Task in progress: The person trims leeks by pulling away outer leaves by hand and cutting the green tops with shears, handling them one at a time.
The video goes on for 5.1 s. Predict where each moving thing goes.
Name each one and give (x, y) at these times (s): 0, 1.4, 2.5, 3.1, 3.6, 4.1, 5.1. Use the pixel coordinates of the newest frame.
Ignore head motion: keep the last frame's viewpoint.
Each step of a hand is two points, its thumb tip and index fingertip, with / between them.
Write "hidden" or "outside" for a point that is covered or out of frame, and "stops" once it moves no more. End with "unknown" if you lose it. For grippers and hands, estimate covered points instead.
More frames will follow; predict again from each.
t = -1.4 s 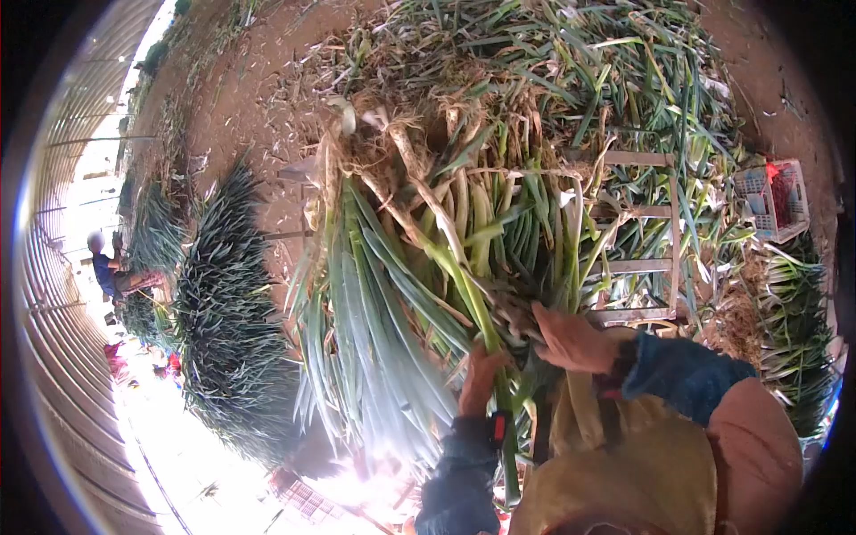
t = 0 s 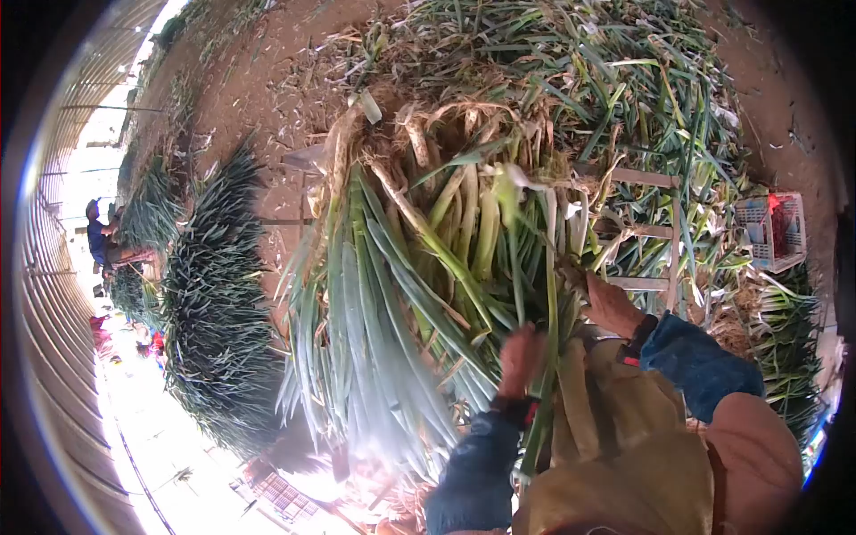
metal shears: (572, 277) (537, 293) (500, 334) (464, 298) (528, 285) (585, 258) (506, 323)
leek: (452, 265) (445, 243) (441, 308) (438, 327) (514, 311) (552, 276) hidden
left hand: (538, 338)/(530, 332) (480, 260)/(466, 270) (457, 329)/(460, 322) (458, 343)/(461, 334) (516, 350)/(504, 338) (535, 305)/(521, 284) (495, 369)/(490, 364)
right hand: (588, 310)/(591, 276) (560, 337)/(562, 292) (527, 366)/(529, 330) (491, 332)/(491, 295) (545, 325)/(553, 291) (587, 295)/(598, 269) (526, 361)/(530, 316)

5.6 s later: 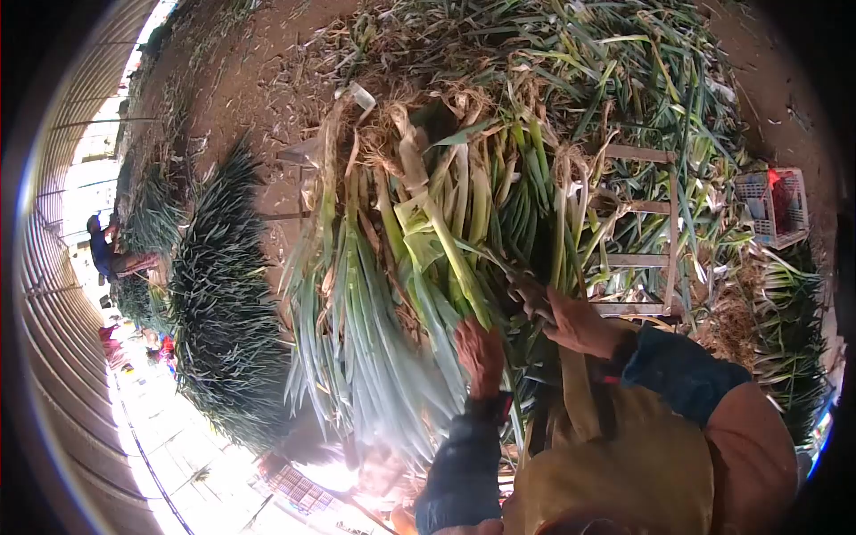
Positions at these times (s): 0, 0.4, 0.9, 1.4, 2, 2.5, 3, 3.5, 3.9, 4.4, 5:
metal shears: (527, 292) (536, 353) (498, 290) (450, 290) (505, 311) (525, 260) (528, 235) (571, 258) (515, 293) (524, 352) (508, 342)
thick leek: (464, 278) (466, 276) (476, 325) (454, 358) (477, 305) (508, 318) (523, 313) (553, 285) hidden hidden hidden
leek: hidden hidden hidden hidden hidden hidden hidden (352, 235) (396, 250) (455, 274) (461, 318)
left hand: (492, 326)/(475, 319) (484, 318)/(473, 312) (502, 372)/(488, 365) (485, 404)/(488, 391) (489, 347)/(490, 337) (514, 367)/(515, 354) (528, 366)/(527, 351) (366, 269)/(339, 260) (415, 299)/(394, 291) (482, 324)/(460, 318) (487, 367)/(485, 365)
right hand: (547, 328)/(550, 298) (567, 384)/(564, 353) (522, 318)/(523, 284) (478, 320)/(476, 282) (524, 360)/(531, 314) (539, 295)/(546, 258) (546, 270)/(552, 241) (579, 290)/(588, 258) (539, 336)/(539, 297) (549, 386)/(549, 350) (535, 373)/(534, 328)

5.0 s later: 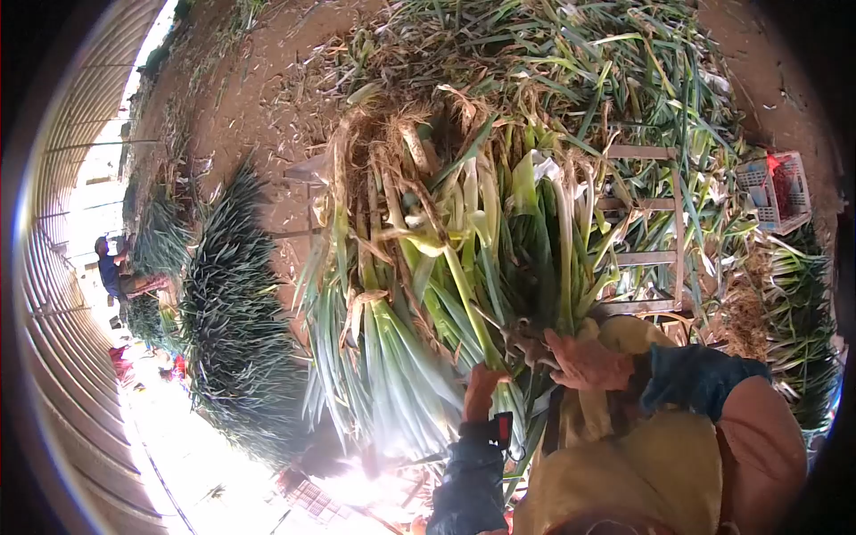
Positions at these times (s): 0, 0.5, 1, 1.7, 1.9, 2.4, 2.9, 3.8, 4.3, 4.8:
metal shears: (526, 345) (503, 308) (468, 245) (464, 311) (473, 291) (535, 332) (531, 320) (484, 253) (551, 286) (550, 260)
leek: (477, 325) (481, 332) (496, 330) hidden hidden hidden hidden hidden hidden hidden
leek: hidden hidden hidden (432, 271) (438, 279) (452, 265) (485, 306) (522, 329) (523, 312) (527, 313)
left hand: (505, 372)/(504, 370) (501, 393)/(508, 382) (524, 385)/(523, 381) (452, 308)/(425, 309) (469, 305)/(445, 304) (480, 311)/(465, 305) (520, 345)/(518, 336) (559, 376)/(555, 367) (544, 357)/(533, 352) (544, 363)/(537, 357)
right hand: (554, 373)/(550, 330) (528, 339)/(529, 295) (495, 277)/(493, 239) (496, 334)/(492, 309) (503, 319)/(498, 279) (563, 367)/(558, 321) (559, 353)/(556, 312) (515, 273)/(510, 245) (571, 315)/(571, 275) (563, 289)/(566, 259)

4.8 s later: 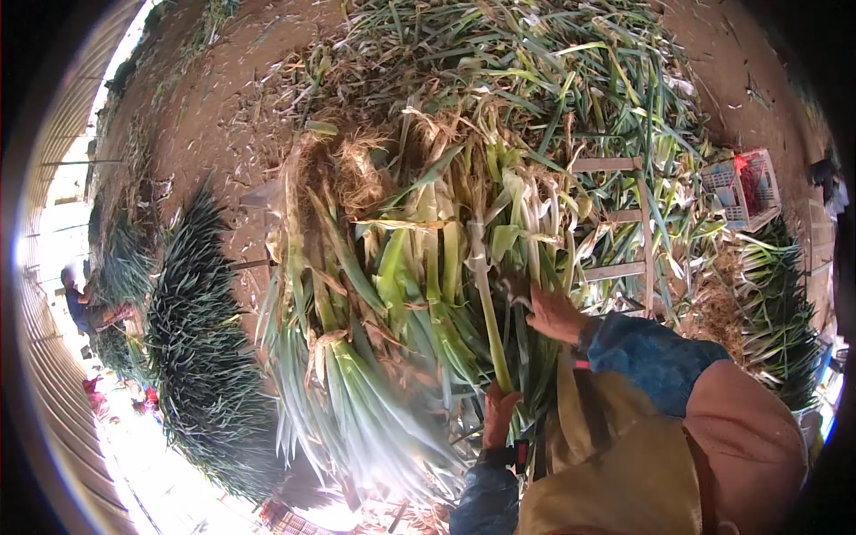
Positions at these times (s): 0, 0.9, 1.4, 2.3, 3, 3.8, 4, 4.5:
metal shears: (516, 289) (509, 343) (524, 366) (464, 266) (516, 314) (528, 357) (525, 349) (510, 338)
leek: (495, 345) (507, 294) (507, 294) hidden hidden hidden hidden hidden
slender leek: hidden (458, 297) (469, 317) (484, 352) (511, 302) stops
leek: hidden hidden hidden hidden (446, 312) (457, 300) (467, 313) (482, 396)
left hand: (516, 394)/(509, 388) (470, 345)/(471, 337) (480, 366)/(486, 361) (499, 404)/(498, 397) (481, 327)/(461, 324) (473, 327)/(465, 325) (478, 334)/(468, 330) (500, 391)/(498, 383)
right hand: (531, 318)/(534, 287) (535, 377)/(533, 339) (553, 394)/(550, 351) (493, 289)/(493, 259) (543, 344)/(540, 304) (557, 385)/(550, 344) (556, 383)/(551, 341) (531, 372)/(532, 329)

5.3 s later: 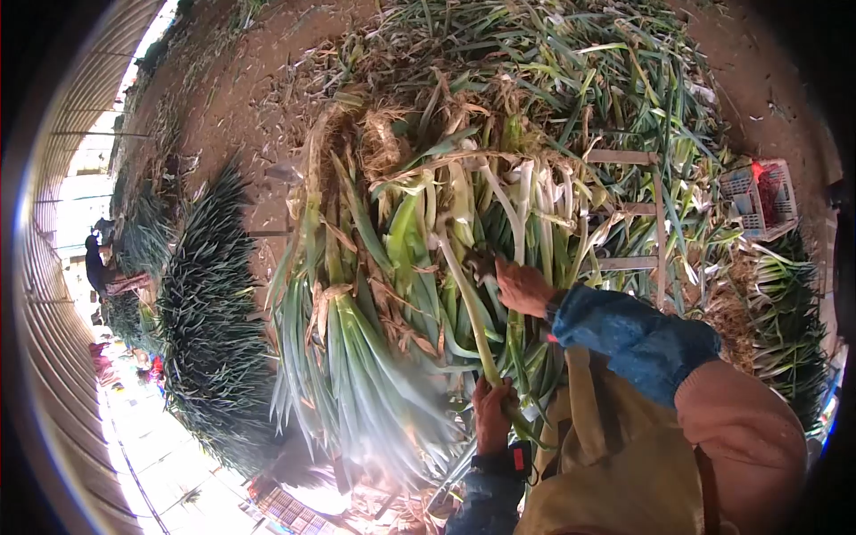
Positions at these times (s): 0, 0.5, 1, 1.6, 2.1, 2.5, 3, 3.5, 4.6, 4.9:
metal shears: (483, 265) (544, 260) (560, 223) (567, 222) (560, 284) (566, 281) (560, 309) (555, 280) (539, 235) (545, 240)
leek: (480, 341) (540, 249) (549, 227) (560, 223) (560, 223) (560, 223) (560, 223) (560, 223) hidden hidden
thick leek: hidden (456, 247) (456, 247) (456, 247) (478, 267) (492, 255) (495, 249) (499, 287) (523, 277) (533, 287)
left hand: (504, 384)/(504, 378) (544, 313)/(537, 300) (548, 314)/(539, 302) (461, 289)/(445, 275) (485, 304)/(463, 291) (505, 296)/(490, 290) (511, 281)/(493, 279) (511, 341)/(490, 351) (537, 312)/(529, 314) (544, 324)/(539, 329)
right hand: (503, 292)/(503, 257) (563, 289)/(563, 251) (567, 251)/(574, 221) (580, 251)/(582, 223) (587, 315)/(577, 284) (580, 321)/(585, 295) (587, 335)/(584, 305) (574, 308)/(573, 279) (559, 259)/(556, 228) (568, 264)/(563, 231)

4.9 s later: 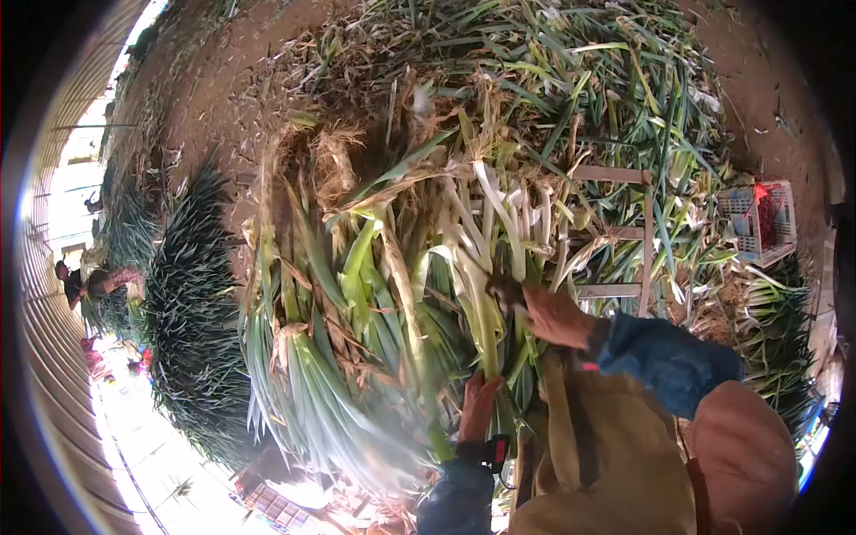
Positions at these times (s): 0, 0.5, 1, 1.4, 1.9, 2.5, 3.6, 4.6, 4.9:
metal shears: (506, 290) (488, 262) (533, 280) (519, 247) (507, 221) (512, 380) (472, 455) (439, 333) (436, 335)
thick leek: (488, 341) (486, 349) (519, 316) (515, 312) (514, 304) (483, 305) hidden hidden hidden
leek with dry sheath: (417, 341) (417, 341) (417, 341) (417, 341) (417, 341) (416, 339) (370, 394) (397, 346) (415, 344)
left hand: (498, 378)/(495, 378) (495, 394)/(495, 394) (526, 359)/(513, 357) (522, 361)/(513, 356) (517, 353)/(508, 350) (443, 375)/(427, 369) (400, 402)/(416, 392) (424, 377)/(427, 365) (445, 383)/(443, 379)
right hand: (529, 317)/(528, 281) (519, 295)/(514, 265) (553, 313)/(554, 277) (540, 278)/(541, 247) (521, 255)/(523, 227) (538, 410)/(532, 373) (496, 483)/(494, 442) (471, 364)/(467, 327) (470, 376)/(466, 329)

